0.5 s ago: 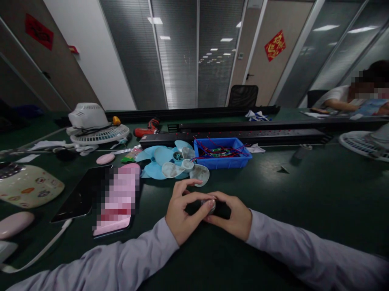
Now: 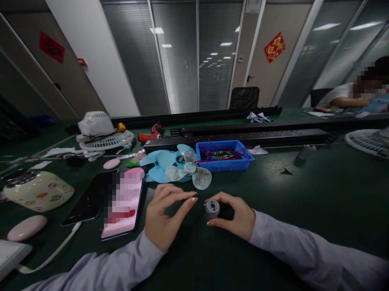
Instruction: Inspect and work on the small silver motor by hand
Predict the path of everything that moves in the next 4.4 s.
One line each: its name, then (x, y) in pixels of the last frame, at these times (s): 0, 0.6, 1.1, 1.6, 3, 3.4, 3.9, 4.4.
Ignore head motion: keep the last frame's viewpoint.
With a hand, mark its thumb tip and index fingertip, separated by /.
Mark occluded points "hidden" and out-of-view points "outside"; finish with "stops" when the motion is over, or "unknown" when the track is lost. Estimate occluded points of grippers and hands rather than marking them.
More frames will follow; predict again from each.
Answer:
tiny dark motor shaft fitting: (194, 197) (198, 200) hidden hidden hidden hidden (211, 202) hidden
left hand: (192, 200)/(195, 194) (194, 203)/(197, 198) (210, 202)/(215, 196) (211, 203)/(216, 198) (209, 201)/(212, 197) (213, 203)/(217, 200) (207, 201)/(210, 199) (190, 227)/(192, 214)

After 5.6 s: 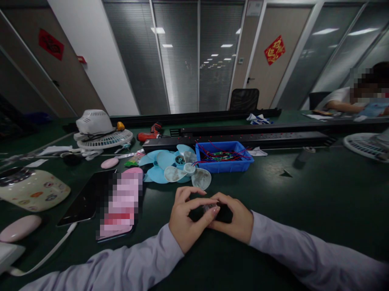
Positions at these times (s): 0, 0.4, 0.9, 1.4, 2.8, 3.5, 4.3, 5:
tiny dark motor shaft fitting: hidden hidden hidden hidden hidden hidden (194, 214) (188, 220)
left hand: (213, 208)/(216, 202) (207, 203)/(211, 199) (185, 230)/(189, 220) (205, 205)/(210, 200) (187, 229)/(191, 221) (211, 208)/(215, 202) (191, 216)/(194, 210) (105, 159)/(102, 155)

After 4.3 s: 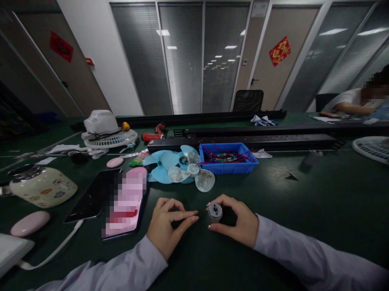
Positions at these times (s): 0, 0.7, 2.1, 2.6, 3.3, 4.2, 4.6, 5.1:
tiny dark motor shaft fitting: (198, 215) (192, 220) (192, 220) (192, 220) (192, 220) hidden hidden hidden
pink oval puff with tan underside: (115, 162) (114, 163) (109, 169) (106, 170) (116, 164) (123, 164) stops
left hand: (195, 217)/(198, 211) (112, 158)/(108, 154) (111, 159)/(109, 157) (110, 164)/(108, 160) (116, 153)/(120, 152) (192, 215)/(201, 211) (213, 209)/(219, 204) (215, 210)/(221, 197)

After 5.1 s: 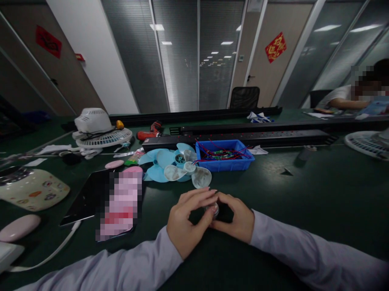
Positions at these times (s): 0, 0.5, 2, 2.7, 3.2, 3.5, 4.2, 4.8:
left hand: (211, 208)/(217, 194) (190, 215)/(186, 210) (207, 206)/(203, 199) (187, 230)/(184, 227) (206, 204)/(200, 202) (206, 205)/(205, 204) (187, 211)/(176, 209) (197, 207)/(190, 210)

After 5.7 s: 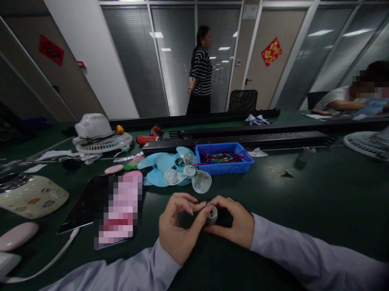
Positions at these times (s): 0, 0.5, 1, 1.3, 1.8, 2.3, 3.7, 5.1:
left hand: (204, 209)/(191, 214) (183, 227)/(177, 231) (207, 210)/(200, 215) (206, 212)/(202, 210) (209, 210)/(203, 209) (175, 234)/(170, 238) (188, 220)/(178, 227) (208, 212)/(204, 208)

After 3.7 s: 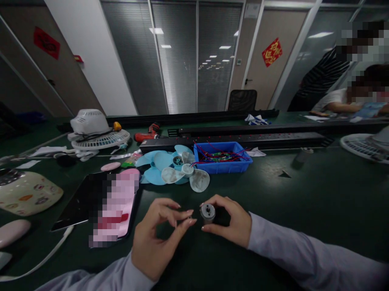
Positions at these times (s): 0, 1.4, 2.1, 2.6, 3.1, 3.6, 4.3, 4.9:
left hand: (186, 219)/(176, 226) (206, 211)/(202, 206) (183, 226)/(185, 218) (195, 215)/(197, 207) (205, 206)/(206, 202) (206, 212)/(210, 199) (184, 222)/(177, 226) (196, 209)/(191, 219)

